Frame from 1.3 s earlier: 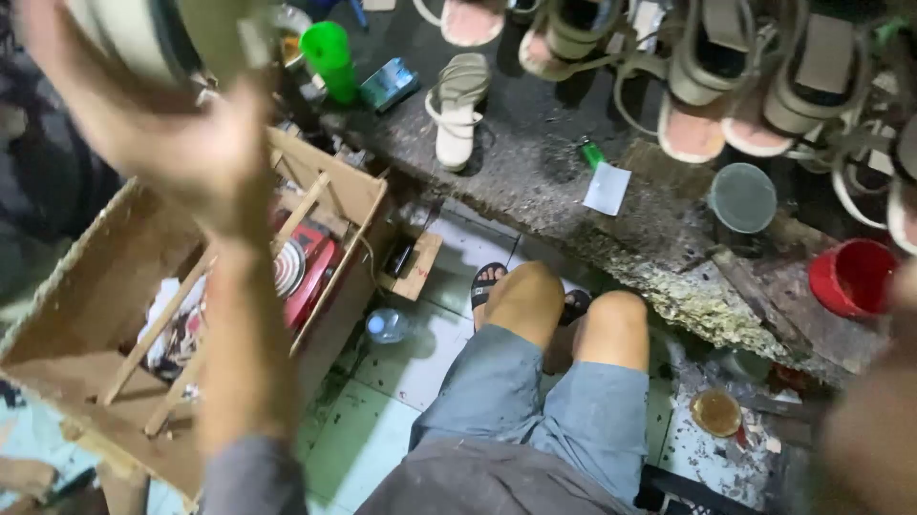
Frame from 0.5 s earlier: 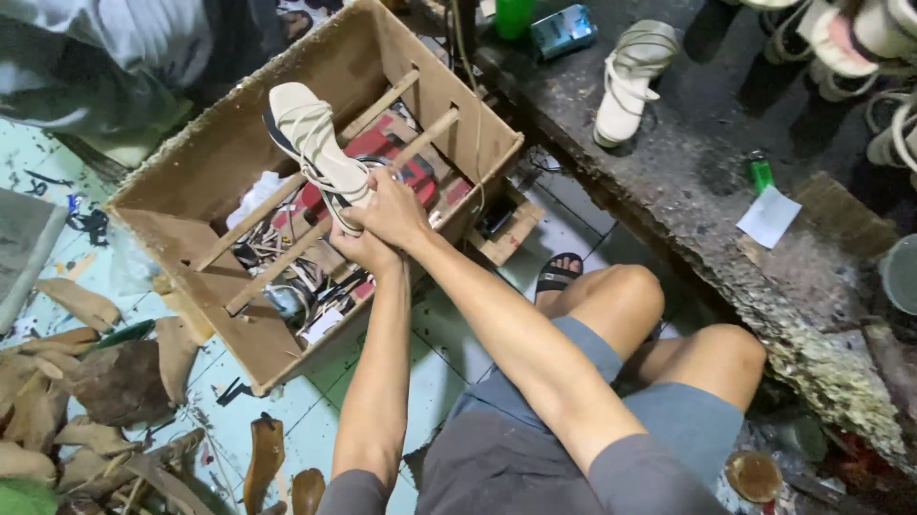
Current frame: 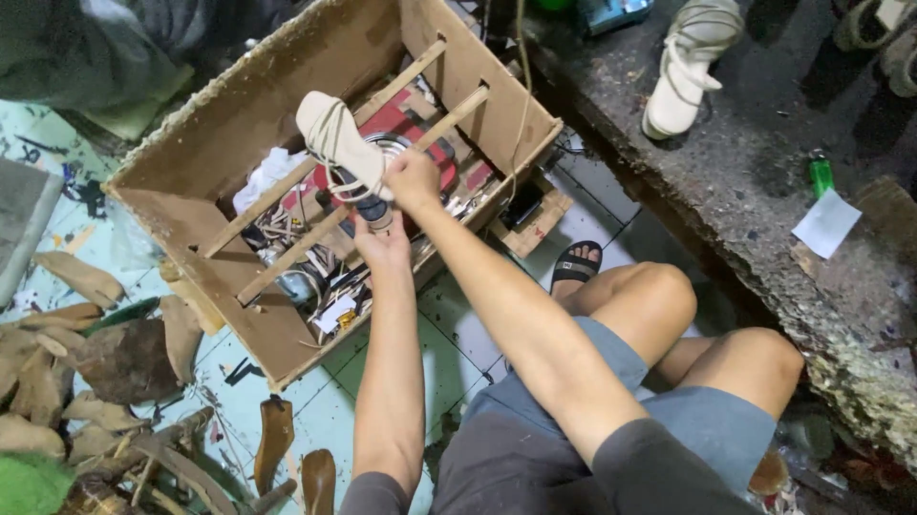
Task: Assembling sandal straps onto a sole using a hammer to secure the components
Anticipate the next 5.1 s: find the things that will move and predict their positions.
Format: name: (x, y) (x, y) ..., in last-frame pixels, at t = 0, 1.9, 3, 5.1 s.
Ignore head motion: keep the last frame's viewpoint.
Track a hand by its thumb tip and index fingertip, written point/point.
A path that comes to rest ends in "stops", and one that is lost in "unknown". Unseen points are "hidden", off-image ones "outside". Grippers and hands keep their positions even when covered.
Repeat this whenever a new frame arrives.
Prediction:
cream strappy sandal upper: (345, 146) (419, 126) stops
cream strappy sandal upper: hidden hidden (289, 190) (395, 143)
black sole with beige heel: (365, 200) (328, 162) stops
left hand: (358, 208)/(364, 205) outside (309, 251)/(308, 246) outside
right hand: (381, 179)/(385, 175) (647, 379)/(638, 372) (647, 374)/(638, 367) (683, 369)/(680, 358)

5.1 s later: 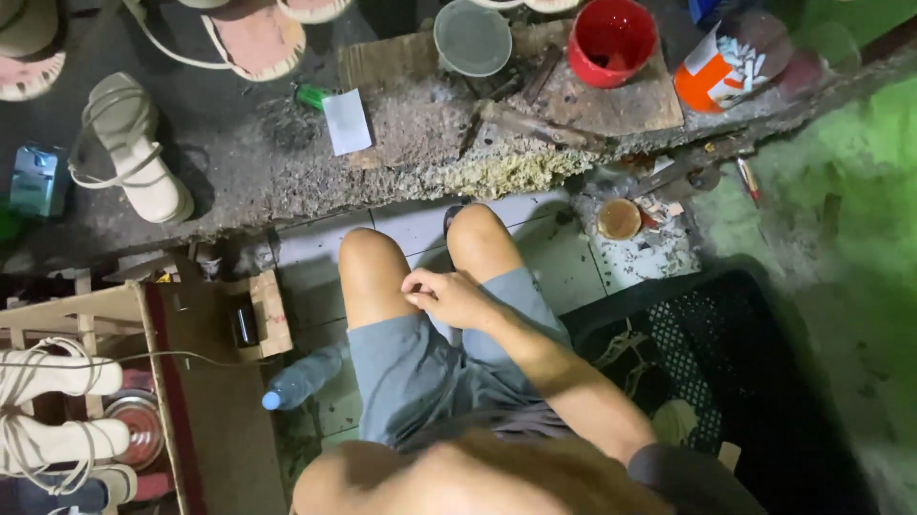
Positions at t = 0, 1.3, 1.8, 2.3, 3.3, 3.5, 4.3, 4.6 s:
cream heeled strappy sandal: (136, 147) (136, 147) (136, 147) (136, 147) (136, 147) (132, 157) (324, 220) (335, 240)
right hand: (410, 298)/(405, 291) (398, 302)/(397, 292) (397, 305)/(396, 292) (394, 302)/(397, 294) (405, 290)/(403, 281) (403, 292)/(402, 290) (365, 287)/(357, 244) (392, 291)/(374, 250)

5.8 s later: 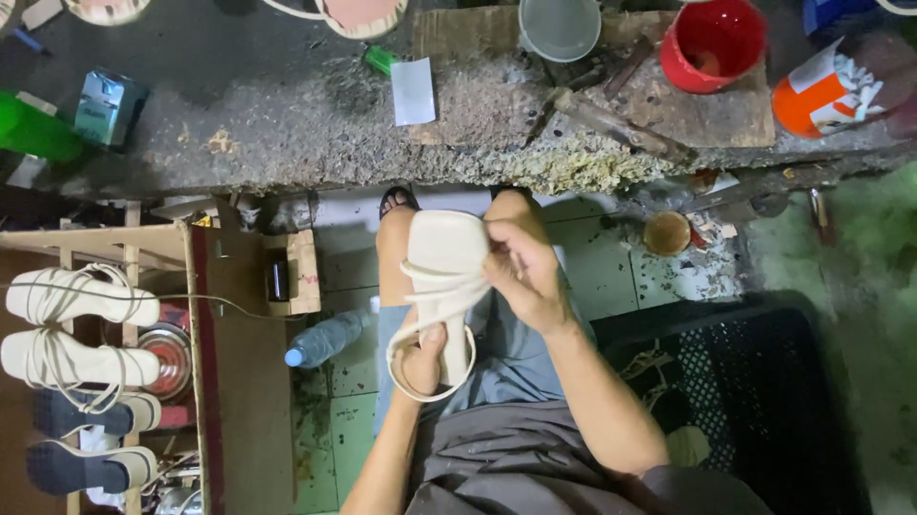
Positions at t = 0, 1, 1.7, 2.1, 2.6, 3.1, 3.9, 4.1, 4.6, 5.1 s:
cream heeled strappy sandal: (446, 293) (469, 309) (475, 282) (479, 283) (487, 275) (310, 125) (261, 104) stops
left hand: (448, 318)/(430, 285) (445, 327)/(438, 291) (438, 303)/(412, 258) (442, 300)/(417, 269) (448, 300)/(422, 259) (281, 171)/(298, 173) (429, 242)/(401, 209) (434, 244)/(405, 213) (379, 265)/(379, 254) (288, 343)/(268, 337)
right hand: (481, 251)/(472, 241) (523, 271)/(523, 250) (523, 263)/(518, 247) (526, 268)/(525, 250) (529, 256)/(524, 243) (534, 230)/(524, 215) (483, 239)/(478, 234) (485, 240)/(483, 238) (495, 241)/(490, 239) (487, 241)/(481, 241)

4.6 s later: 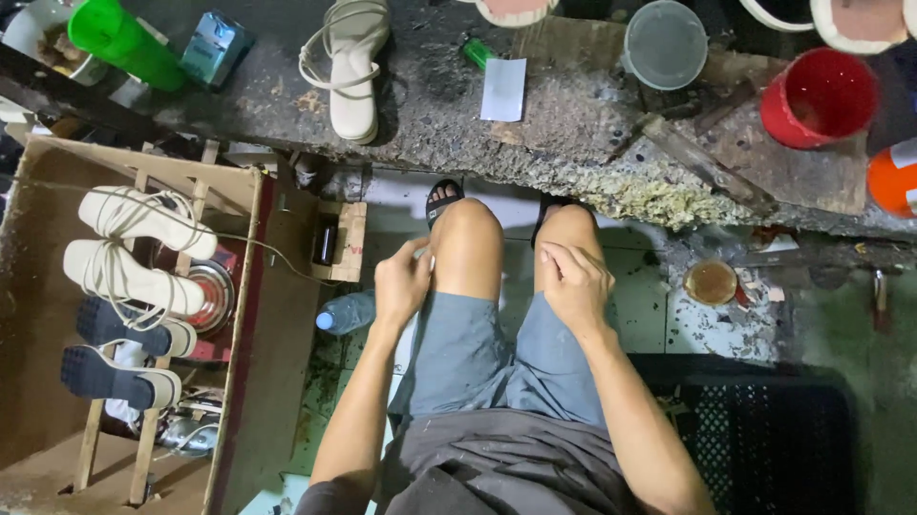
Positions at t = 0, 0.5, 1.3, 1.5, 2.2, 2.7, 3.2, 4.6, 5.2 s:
left hand: (428, 253)/(429, 242) (325, 308)/(309, 298) (218, 277)/(225, 283) (202, 299)/(213, 306) (149, 349)/(168, 347) (161, 318)/(181, 324) (197, 267)/(199, 265) (178, 291)/(195, 292) (178, 275)/(174, 286)

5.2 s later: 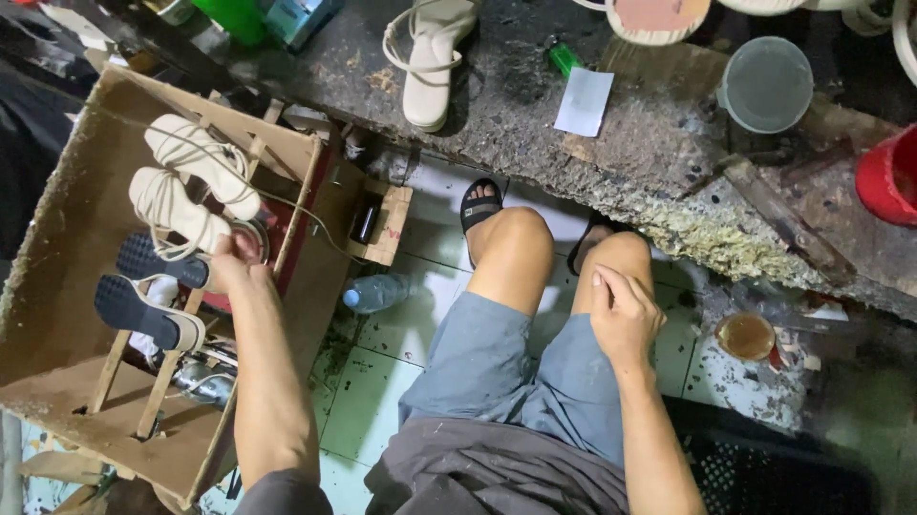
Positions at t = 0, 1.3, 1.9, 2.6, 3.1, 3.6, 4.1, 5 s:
cream strappy sandal upper: (181, 212) (127, 268) (547, 353) (558, 372) (588, 259) (562, 326) (558, 342) (550, 348)
wooden-handled hammer: (787, 220) (787, 220) (776, 179) (634, 319) (704, 365) (665, 381) (665, 351) (670, 344)
left hand: (224, 225)/(218, 235) (131, 265)/(115, 259) (560, 286)/(565, 277) (582, 305)/(589, 284) (517, 256)/(501, 234) (517, 389)/(519, 375) (596, 289)/(589, 272) (585, 296)/(581, 283)
right hand: (597, 272)/(594, 266) (598, 279)/(593, 269) (779, 196)/(807, 182) (620, 324)/(630, 346) (629, 365)/(635, 398) (647, 395)/(644, 386) (648, 362)/(653, 397) (645, 353)/(649, 386)

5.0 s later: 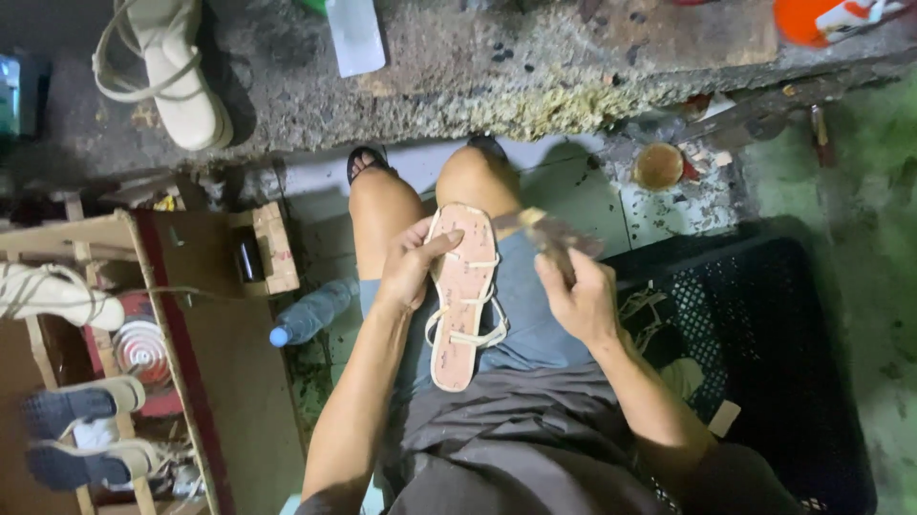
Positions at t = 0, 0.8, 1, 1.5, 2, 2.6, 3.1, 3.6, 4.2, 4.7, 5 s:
cream strappy sandal upper: (460, 296) (463, 304) (464, 305) (467, 309) (471, 310) (469, 307) (445, 277) (423, 217) (461, 195) (445, 200) (439, 216)
wooden-handled hammer: (552, 239) (526, 216) (533, 206) (518, 195) (504, 208) (525, 233) (560, 36) (595, 66) stops
left hand: (464, 232)/(459, 220) (470, 246)/(467, 229) (476, 245)/(474, 225) (479, 248)/(476, 223) (493, 247)/(489, 219) (487, 245)/(483, 219) (404, 202)/(373, 259) (332, 205)/(319, 179) (417, 270)/(399, 253) (418, 273)/(415, 258) (419, 274)/(413, 266)
right hand: (534, 259)/(554, 285) (516, 237)/(538, 252) (524, 222)/(548, 247) (511, 221)/(540, 235) (511, 240)/(533, 234) (514, 242)/(526, 255) (560, 52)/(593, 32) (531, 235)/(536, 208) (460, 274)/(458, 261) (449, 291)/(468, 247) (449, 296)/(453, 278)

